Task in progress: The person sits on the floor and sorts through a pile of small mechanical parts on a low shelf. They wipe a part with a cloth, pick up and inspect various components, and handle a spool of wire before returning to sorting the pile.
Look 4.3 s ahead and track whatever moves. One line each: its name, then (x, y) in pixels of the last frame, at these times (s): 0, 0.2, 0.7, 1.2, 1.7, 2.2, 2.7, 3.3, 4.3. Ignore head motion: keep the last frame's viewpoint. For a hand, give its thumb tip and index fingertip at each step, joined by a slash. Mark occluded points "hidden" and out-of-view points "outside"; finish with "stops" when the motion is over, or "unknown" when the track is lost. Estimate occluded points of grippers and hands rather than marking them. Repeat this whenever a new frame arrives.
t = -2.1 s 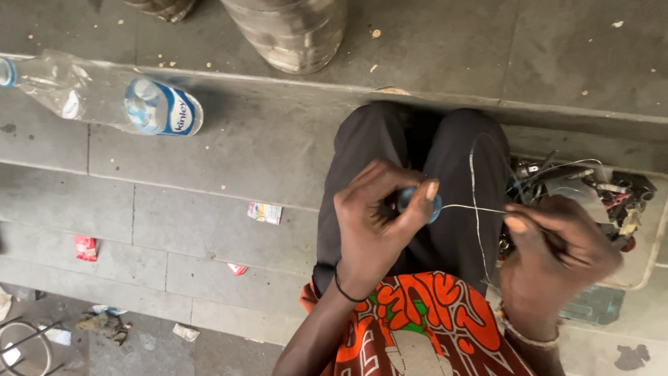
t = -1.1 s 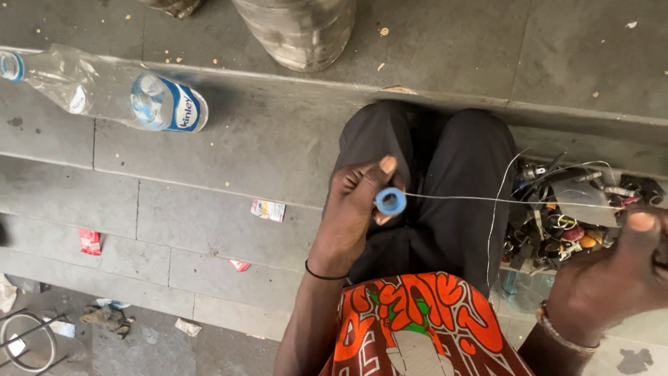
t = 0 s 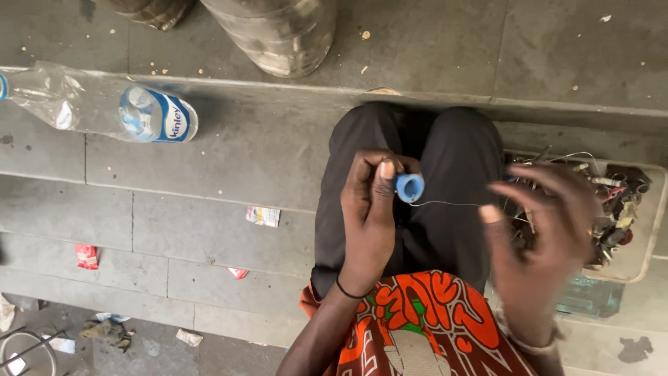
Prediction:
small blue plastic spool: (409, 187) (430, 188) (401, 173) (382, 168) (404, 158) (505, 58) outside outside outside
left hand: (388, 165)/(398, 171) (411, 175)/(408, 175) (405, 179)/(404, 156) (391, 175)/(381, 158) (411, 162)/(405, 147) (428, 16)/outside (425, 18)/outside (422, 17)/outside (412, 3)/outside
right hand: (485, 197)/(501, 188) (440, 211)/(447, 196) (464, 205)/(456, 195) (553, 189)/(571, 177) (439, 189)/(465, 147) (501, 52)/(520, 46) outside outside outside

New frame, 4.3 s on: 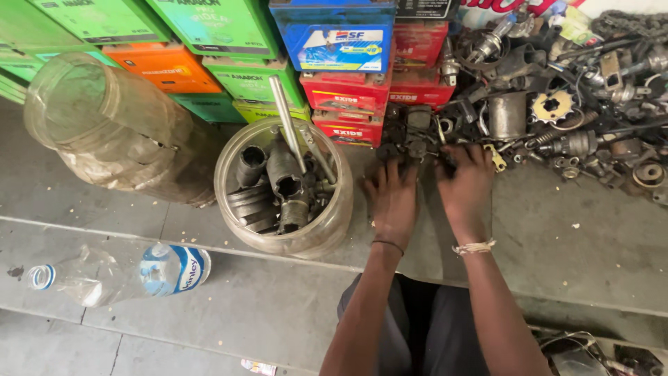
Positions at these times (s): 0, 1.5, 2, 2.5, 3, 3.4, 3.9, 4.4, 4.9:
long silver bolt: hidden (455, 195) (436, 209) (433, 234) (425, 230) (416, 225) (428, 284) (449, 328) (465, 281)
small metal nut: hidden (418, 244) (418, 244) (414, 262) (407, 263) (410, 253) (442, 321) (461, 353) (474, 294)
left hand: (410, 184)/(413, 162) (393, 192)/(396, 176) (416, 235)/(408, 204) (415, 229)/(411, 217) (414, 231)/(412, 217) (397, 228)/(406, 209) (425, 289)/(420, 278) (435, 309)/(433, 325) (441, 271)/(435, 268)
right hand: (438, 162)/(445, 149) (438, 197)/(439, 192) (439, 207)/(438, 199) (443, 242)/(447, 234) (435, 239)/(439, 231) (423, 232)/(426, 228) (438, 283)/(437, 278) (438, 331)/(441, 311) (485, 272)/(476, 275)

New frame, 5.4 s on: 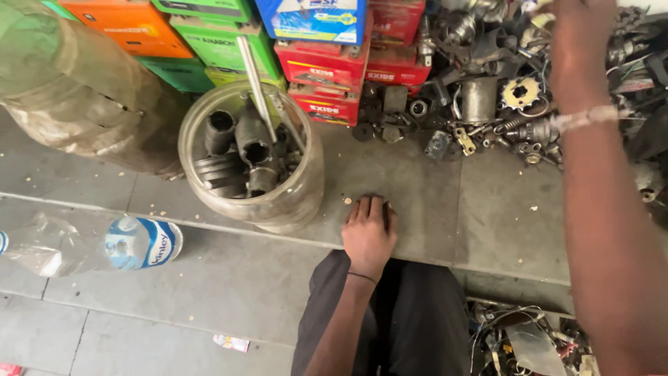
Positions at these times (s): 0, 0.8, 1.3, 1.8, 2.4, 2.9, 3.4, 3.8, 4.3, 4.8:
left hand: (389, 206)/(383, 203) (388, 206)/(383, 205) (391, 208)/(385, 208) (392, 208)/(386, 207) (391, 206)/(385, 205) (394, 208)/(388, 204) (396, 213)/(389, 208) (395, 217)/(387, 213) (396, 221)/(387, 219) (399, 219)/(393, 213)

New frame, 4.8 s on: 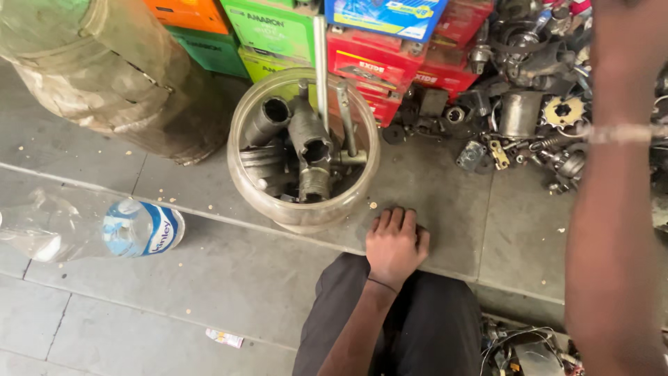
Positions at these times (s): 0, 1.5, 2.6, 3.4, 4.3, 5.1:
black cylindrical part: hidden hidden hidden hidden (398, 124) (454, 186)
left hand: (418, 227)/(412, 221) (417, 228)/(411, 226) (413, 226)/(407, 222) (413, 226)/(408, 221) (415, 216)/(406, 209) (420, 213)/(408, 204)
right hand: (588, 14)/(580, 2) outside outside (435, 129)/(446, 111) (394, 139)/(402, 111) (450, 176)/(444, 171)

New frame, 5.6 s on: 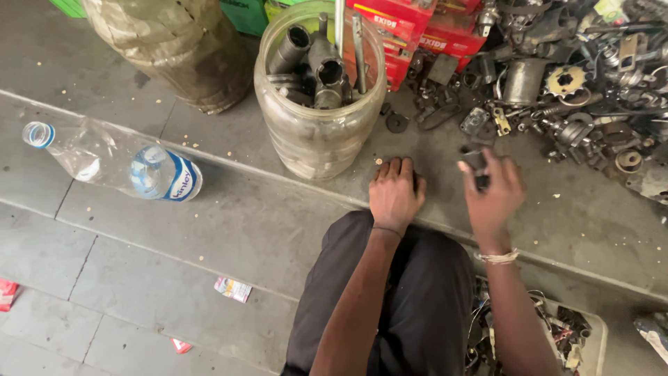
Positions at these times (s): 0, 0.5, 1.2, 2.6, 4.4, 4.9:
black cylindrical part: (476, 167) (492, 180) (482, 187) (471, 189) hidden hidden
left hand: (418, 176)/(409, 171) (406, 139)/(382, 108) (406, 135)/(382, 108) (402, 138)/(384, 109) (398, 158)/(394, 120) (395, 158)/(393, 121)
right hand: (453, 165)/(471, 149) (470, 177)/(485, 161) (465, 197)/(483, 174) (454, 191)/(466, 178) outside outside

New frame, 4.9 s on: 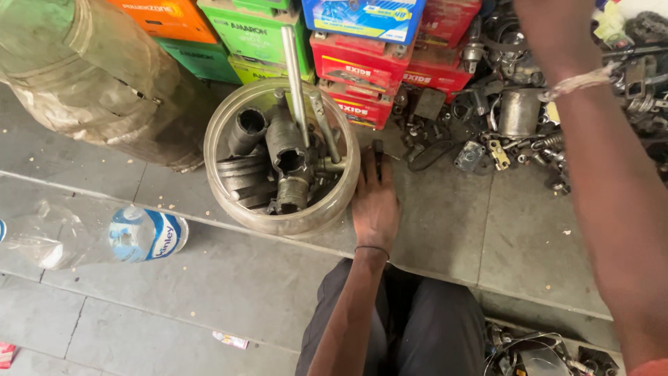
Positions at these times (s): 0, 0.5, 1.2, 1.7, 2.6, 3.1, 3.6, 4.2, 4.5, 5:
left hand: (390, 191)/(383, 153) (385, 194)/(383, 149) (396, 195)/(396, 161) (392, 194)/(393, 159) (387, 181)/(384, 158) (386, 180)/(384, 156) (395, 176)/(378, 150) (428, 173)/(410, 133) (451, 178)/(452, 133) (421, 181)/(418, 168)
right hand: outside/(538, 5) (532, 30)/(530, 32) (439, 156)/(438, 142) outside (505, 132)/(512, 129) (639, 17)/(655, 12) (591, 55)/(596, 53) (457, 163)/(441, 136) (497, 167)/(511, 143) (487, 314)/(493, 303)

